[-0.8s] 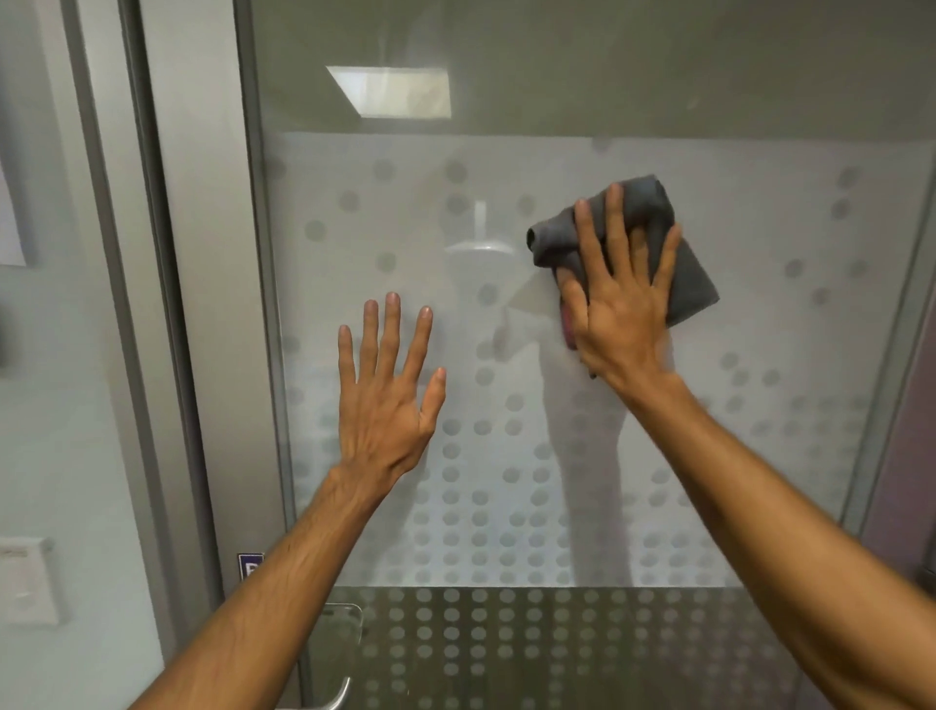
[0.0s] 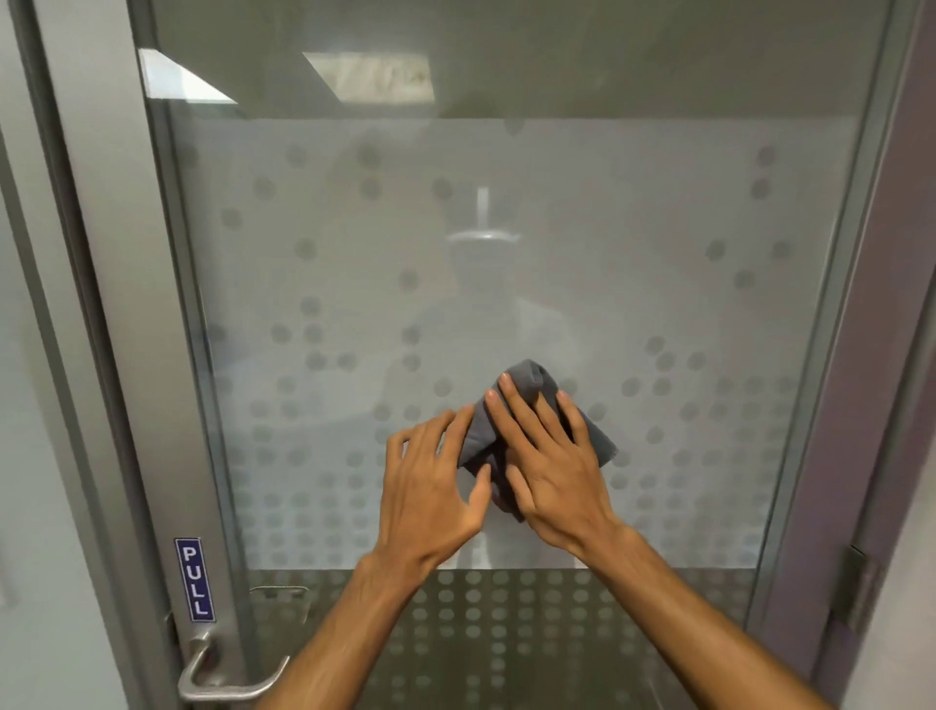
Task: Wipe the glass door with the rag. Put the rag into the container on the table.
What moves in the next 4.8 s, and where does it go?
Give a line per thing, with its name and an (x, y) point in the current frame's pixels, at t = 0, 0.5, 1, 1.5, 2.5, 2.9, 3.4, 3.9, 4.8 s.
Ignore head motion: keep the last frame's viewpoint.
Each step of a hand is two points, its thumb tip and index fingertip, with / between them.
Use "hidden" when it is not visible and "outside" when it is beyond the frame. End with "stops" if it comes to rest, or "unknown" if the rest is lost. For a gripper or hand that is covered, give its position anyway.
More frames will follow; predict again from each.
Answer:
gray cleaning rag: (534, 425) (506, 512) (459, 623) outside hidden hidden hidden hidden hidden
left hand: (482, 469)/(469, 413) (464, 461)/(488, 435) (407, 602)/(407, 624) outside unknown
right hand: (506, 450)/(497, 390) (543, 462)/(548, 434) (485, 579)/(486, 581) outside/(299, 691) unknown

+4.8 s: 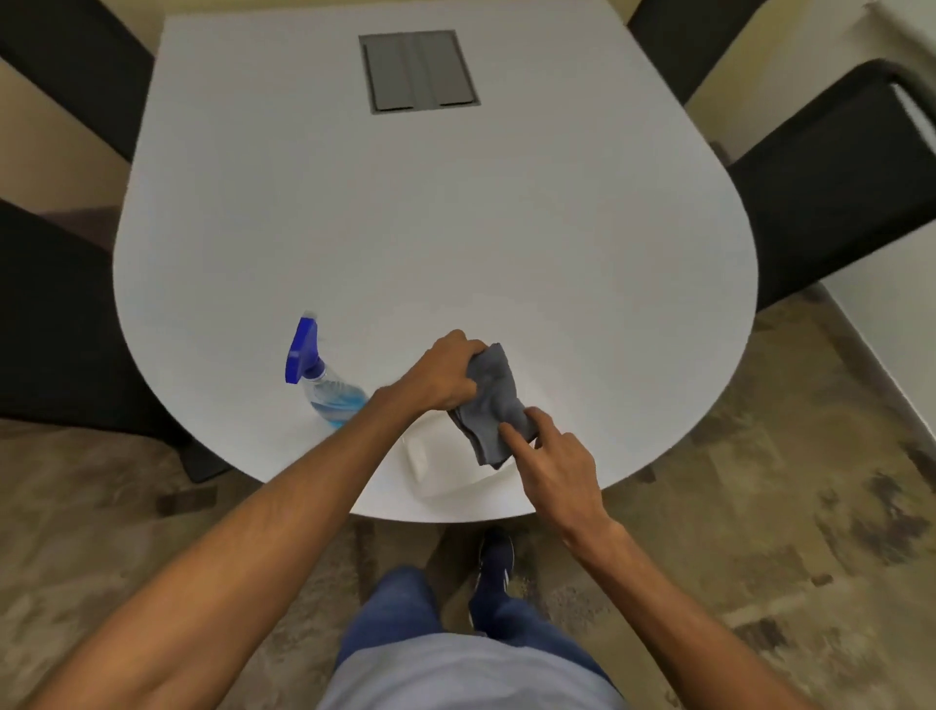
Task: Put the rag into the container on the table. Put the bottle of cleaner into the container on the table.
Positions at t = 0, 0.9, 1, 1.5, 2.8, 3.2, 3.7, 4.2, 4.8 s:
gray cleaning rag: (493, 404) (495, 413) (493, 412) (495, 411) (468, 401) stops
blue cleaner spray bottle: (323, 384) (323, 384) (323, 384) (323, 384) (326, 384) (366, 349) (454, 406) (446, 422) (445, 424)
left hand: (469, 385)/(480, 353) (485, 404)/(486, 394) (489, 401)/(486, 394) (494, 404)/(493, 396) (301, 439)/(290, 417) (323, 426)/(318, 403) (387, 419)/(383, 394) (409, 432)/(389, 400) (411, 436)/(394, 403)
right hand: (509, 458)/(505, 424) (506, 441)/(493, 433) (505, 442)/(492, 434) (505, 447)/(490, 435) (311, 402)/(320, 377) (333, 361)/(350, 335) (414, 410)/(442, 386) (413, 422)/(445, 403) (525, 423)/(538, 396)

